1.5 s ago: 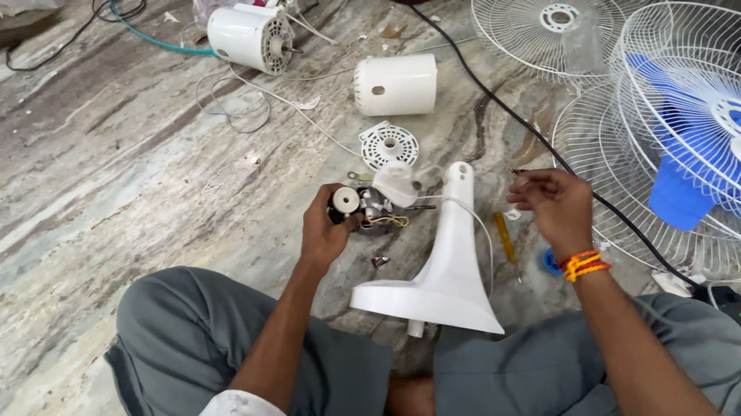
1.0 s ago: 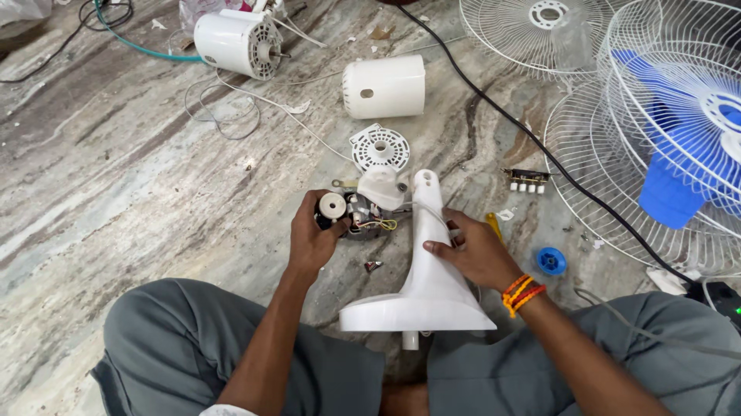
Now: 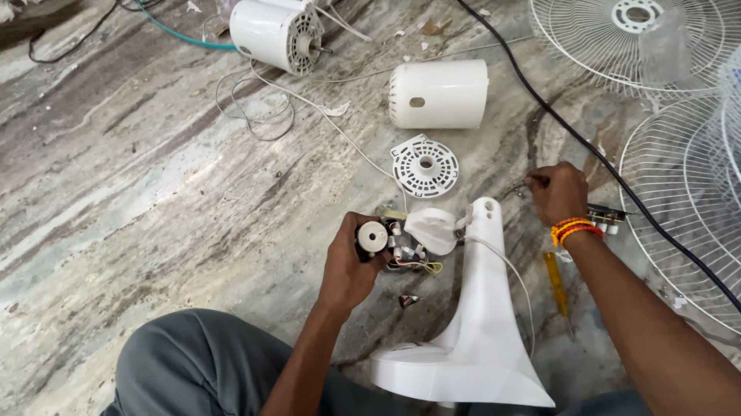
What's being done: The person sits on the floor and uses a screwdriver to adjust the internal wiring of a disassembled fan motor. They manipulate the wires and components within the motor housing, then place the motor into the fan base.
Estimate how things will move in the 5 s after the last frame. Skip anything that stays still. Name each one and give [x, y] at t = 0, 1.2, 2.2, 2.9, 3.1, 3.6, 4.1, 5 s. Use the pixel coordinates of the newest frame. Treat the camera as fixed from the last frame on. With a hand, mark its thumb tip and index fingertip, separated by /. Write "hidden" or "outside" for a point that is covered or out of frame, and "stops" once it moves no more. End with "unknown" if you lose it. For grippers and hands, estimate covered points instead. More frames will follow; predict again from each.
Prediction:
fan motor with wires and white gear: [398, 244] [403, 246] [402, 253] [402, 253] [406, 253] [406, 256] [410, 257] [411, 259]
left hand: [390, 253]/[378, 226] [391, 259]/[380, 229] [392, 264]/[385, 226] [394, 263]/[386, 227] [395, 260]/[386, 230] [394, 255]/[391, 232] [396, 256]/[396, 231] [390, 245]/[398, 226]
right hand: [527, 180]/[530, 174] [469, 170]/[460, 174] [396, 243]/[410, 240] [405, 239]/[416, 237] [409, 242]/[418, 238] [406, 251]/[419, 244] [412, 247]/[424, 240] [410, 243]/[420, 239]

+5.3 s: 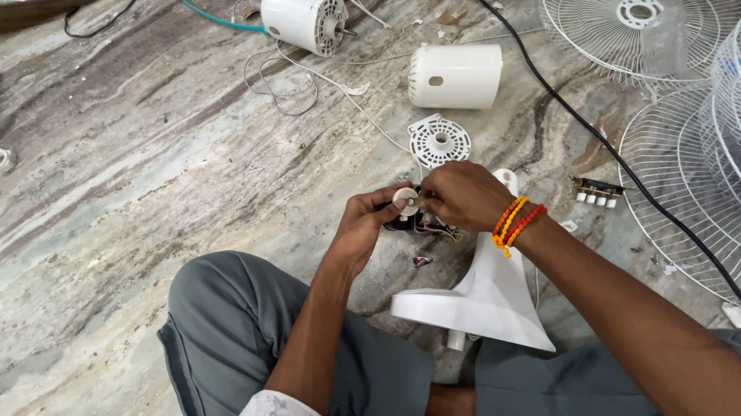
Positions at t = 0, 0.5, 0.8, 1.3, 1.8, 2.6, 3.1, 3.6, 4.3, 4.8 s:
fan motor with wires and white gear: [423, 217] [416, 219] [411, 219] [425, 212] [414, 207] [409, 199] [408, 198] [391, 192] [378, 182] [365, 181]
white plastic fan base: [487, 292] [487, 292] [487, 292] [487, 292] [487, 292] [487, 292] [487, 292] [455, 274] [435, 256] [435, 256]
yellow screwdriver: hidden [564, 246] [564, 246] [564, 246] [564, 246] [564, 246] [564, 246] [564, 246] [555, 239] [552, 235]
left hand: [405, 202]/[413, 187] [400, 198]/[409, 187] [403, 199]/[407, 188] [405, 199]/[406, 189] [396, 191]/[397, 187] [386, 179]/[392, 178] [385, 176]/[387, 181] [366, 172]/[367, 172] [352, 166]/[352, 167] [339, 167]/[339, 169]
right hand: [423, 205]/[434, 204] [421, 203]/[431, 205] [415, 207]/[417, 202] [468, 142]/[465, 143] [584, 201]/[572, 196] [463, 236]/[461, 237] [557, 224]/[553, 224] [462, 265]/[475, 276] [499, 221]/[498, 226] [538, 245]/[559, 247]

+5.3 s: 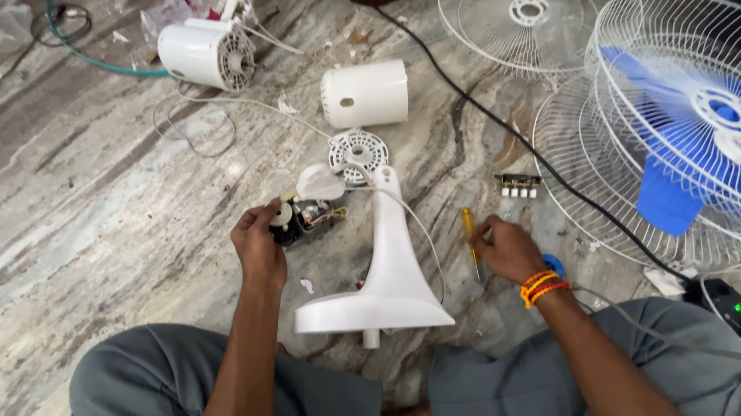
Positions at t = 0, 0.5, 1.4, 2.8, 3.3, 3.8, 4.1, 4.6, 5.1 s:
white plastic fan base: [387, 280] [378, 268] [374, 228] [394, 265] stops
left hand: [274, 202]/[273, 209] [270, 203]/[269, 210] [264, 201]/[260, 209] [267, 200]/[262, 205] [267, 208]/[253, 204] [250, 212]/[242, 203] [258, 205]/[248, 205] [265, 203]/[256, 205] [272, 208]/[265, 212]
right hand: [469, 237]/[482, 237] [432, 308]/[433, 296] [437, 253]/[440, 251] [605, 239]/[614, 234] outside outside/[707, 343] [530, 335]/[498, 343] [351, 348]/[326, 349] [541, 398]/[515, 380]

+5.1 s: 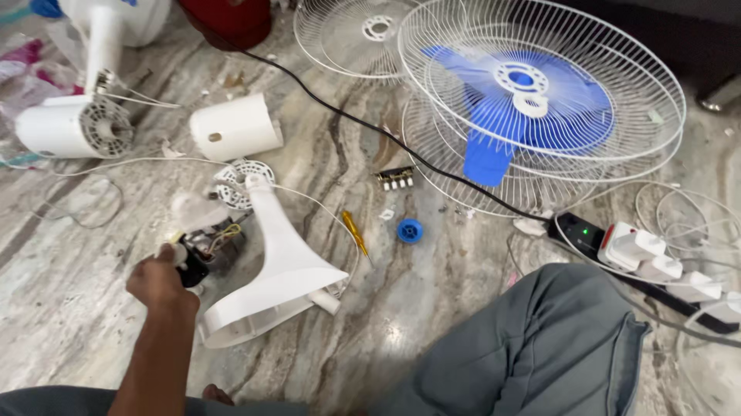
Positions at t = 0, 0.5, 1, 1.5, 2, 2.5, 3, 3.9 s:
fan motor with wires and white gear: [208, 250] [220, 244] [230, 241] [231, 237] [240, 235] [247, 237] [241, 237] [219, 231]
left hand: [169, 247]/[162, 252] [178, 243]/[173, 248] [191, 239]/[195, 245] [193, 233]/[203, 240] [205, 234]/[212, 235] [218, 241]/[217, 236] [209, 238]/[212, 233] [212, 230]/[199, 223]
right hand: [429, 349]/[410, 341] [468, 361]/[451, 349] [369, 249]/[374, 264] [371, 246]/[364, 252] [380, 260]/[375, 259] [382, 261]/[376, 256] [370, 262]/[366, 254] [230, 198]/[226, 197]

